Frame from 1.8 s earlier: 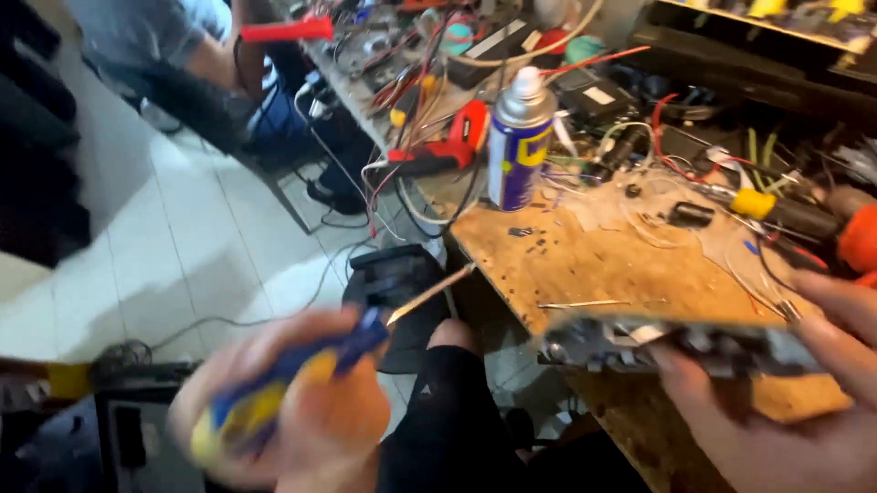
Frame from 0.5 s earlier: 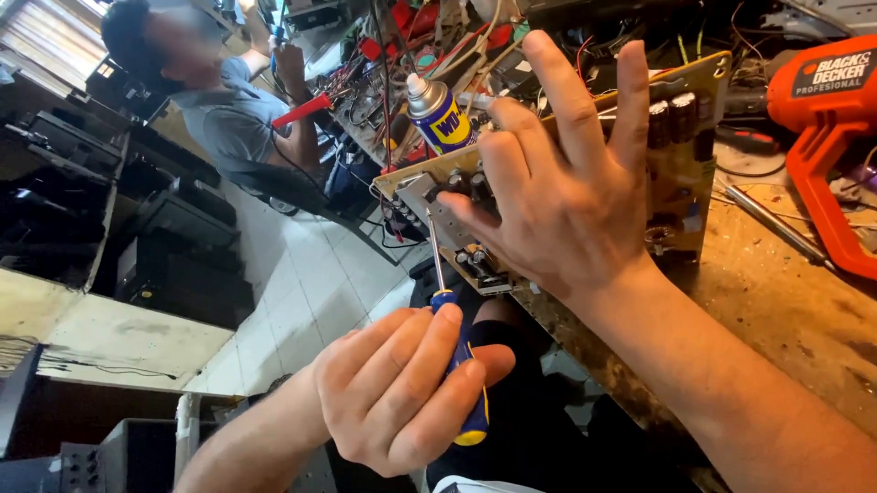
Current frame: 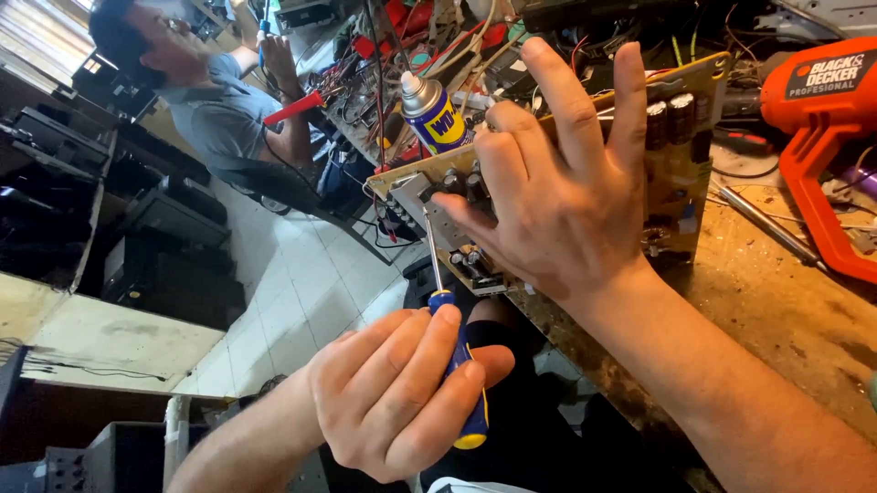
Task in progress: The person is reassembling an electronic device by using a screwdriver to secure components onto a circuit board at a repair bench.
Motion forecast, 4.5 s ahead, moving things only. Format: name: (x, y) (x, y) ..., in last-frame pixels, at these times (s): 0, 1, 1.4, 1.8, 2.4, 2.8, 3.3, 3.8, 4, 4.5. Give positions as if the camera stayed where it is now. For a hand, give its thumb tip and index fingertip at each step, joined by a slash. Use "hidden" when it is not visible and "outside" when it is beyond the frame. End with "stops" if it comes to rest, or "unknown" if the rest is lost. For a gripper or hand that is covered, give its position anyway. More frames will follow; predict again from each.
blue and yellow screwdriver: (447, 322) (456, 307) (468, 305) (460, 299) (458, 307) (454, 297) (444, 290) (451, 286) (461, 286) (455, 273)
large circuit board: (565, 199) (568, 196) (571, 198) (574, 205) (584, 217) (590, 218) stops
left hand: (514, 360)/(467, 369) (523, 338)/(480, 345) (502, 340)/(513, 328) (505, 355)/(487, 355) (466, 354)/(457, 324) (535, 356)/(459, 304) (526, 338)/(438, 297) (540, 328)/(471, 276) (488, 333)/(465, 301) (491, 319)/(456, 280)
right hand: (430, 212)/(502, 168) (424, 192)/(505, 167) (423, 179)/(509, 166) (436, 185)/(509, 164) (435, 201)/(507, 167) (437, 202)/(496, 151) (443, 209)/(497, 154) (438, 206)/(498, 159) stops

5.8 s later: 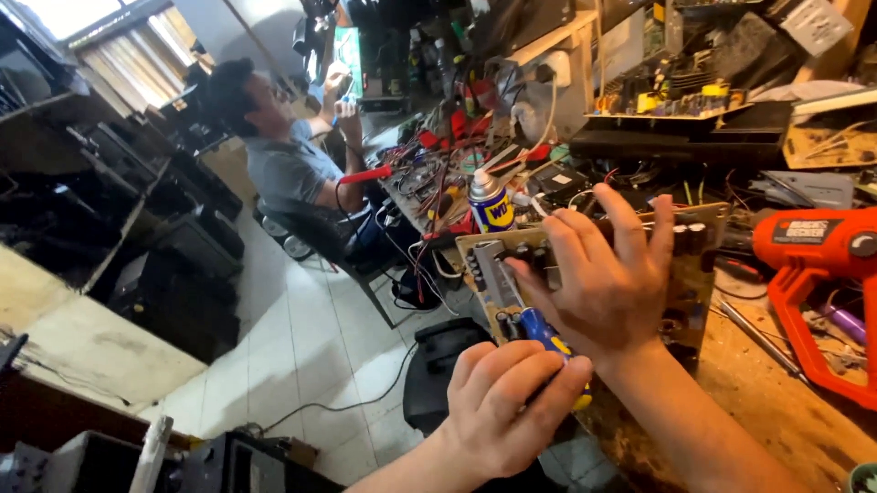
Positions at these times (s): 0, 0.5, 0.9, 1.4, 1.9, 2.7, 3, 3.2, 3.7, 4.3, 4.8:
blue and yellow screwdriver: (537, 329) (493, 334) (475, 351) (428, 354) (427, 330) (448, 278) (466, 275) (468, 275) (469, 282) (477, 297) (473, 289)
large circuit board: (596, 294) (565, 295) (559, 307) (550, 319) (555, 303) (595, 282) (606, 276) (600, 275) (590, 275) (576, 288) (585, 281)
left hand: (573, 383)/(583, 362) (517, 373)/(492, 344) (498, 412)/(477, 357) (431, 422)/(445, 358) (423, 377)/(439, 333) (431, 290)/(461, 262) (446, 285)/(472, 257) (441, 277)/(487, 286) (469, 294)/(474, 315) (475, 283)/(489, 293) (465, 275)/(481, 284)
right hand: (509, 263)/(551, 225) (495, 268)/(542, 232) (506, 272)/(553, 239) (512, 277)/(533, 248) (529, 257)/(543, 247) (552, 229)/(559, 208) (547, 231)/(570, 208) (544, 228)/(546, 198) (533, 221)/(541, 202) (523, 239)/(533, 215) (521, 234)/(530, 197)

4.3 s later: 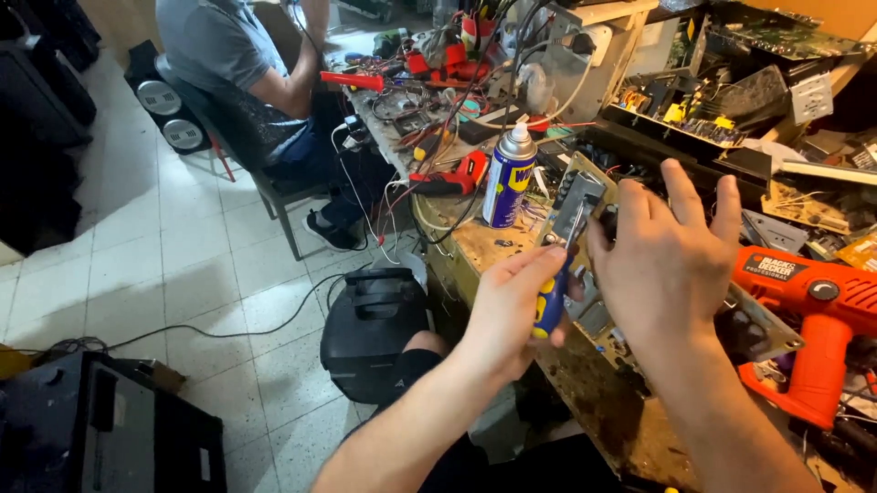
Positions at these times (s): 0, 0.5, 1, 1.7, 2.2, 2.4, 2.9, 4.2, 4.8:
blue and yellow screwdriver: (559, 268) (548, 257) (572, 222) (574, 216) (551, 237) (556, 235) (537, 265) hidden hidden
left hand: (563, 253)/(575, 268) (545, 241)/(557, 254) (560, 279)/(565, 224) (554, 261)/(551, 251) (539, 238)/(527, 265) (560, 247)/(535, 265) (553, 232)/(571, 251) (561, 274)/(567, 257) (569, 276)/(579, 270)
right hand: (599, 217)/(628, 195) (592, 210)/(616, 174) (595, 211)/(614, 173) (583, 212)/(611, 173) (574, 224)/(608, 177) (575, 221)/(610, 177) (575, 221)/(604, 182) (573, 212)/(610, 178) (588, 214)/(623, 183)

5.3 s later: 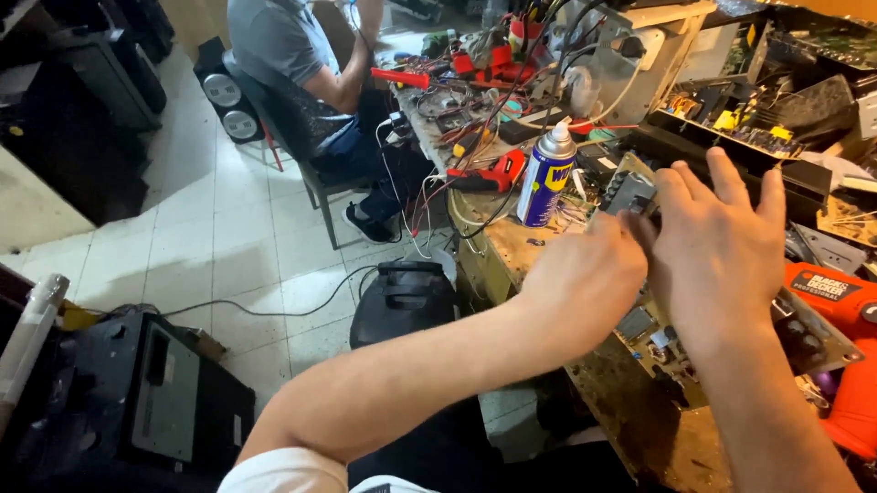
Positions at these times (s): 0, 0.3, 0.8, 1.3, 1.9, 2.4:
left hand: (608, 258)/(618, 243) (614, 235)/(623, 212) (616, 242)/(617, 209) (600, 253)/(624, 209) (613, 258)/(610, 253) (609, 276)/(608, 262)

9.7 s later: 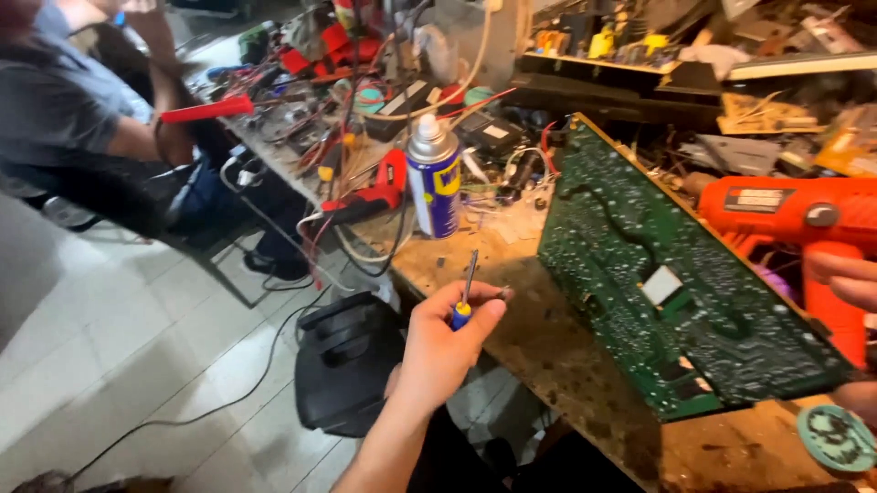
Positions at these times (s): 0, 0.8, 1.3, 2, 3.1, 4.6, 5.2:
blue and yellow screwdriver: (463, 307) (528, 128) (657, 108) (788, 116) (520, 415) (596, 401) (603, 403)
large circuit board: (665, 285) (678, 296) (697, 314) (678, 297) (716, 341) (778, 320) (781, 322)
small electronic component: (504, 292) (577, 109) (712, 108) hidden (560, 365) hidden hidden
left hand: (497, 302)/(502, 296) (567, 121)/(569, 130) (699, 120)/(694, 130) (833, 145)/(811, 163) (555, 377)/(545, 368) (606, 350)/(608, 332) (606, 351)/(612, 332)
right hand: (845, 291)/(811, 252) (850, 381)/(806, 304) (681, 442)/(695, 348) (540, 349)/(593, 289) (621, 295)/(600, 250) (675, 286)/(663, 247) (677, 285)/(664, 245)

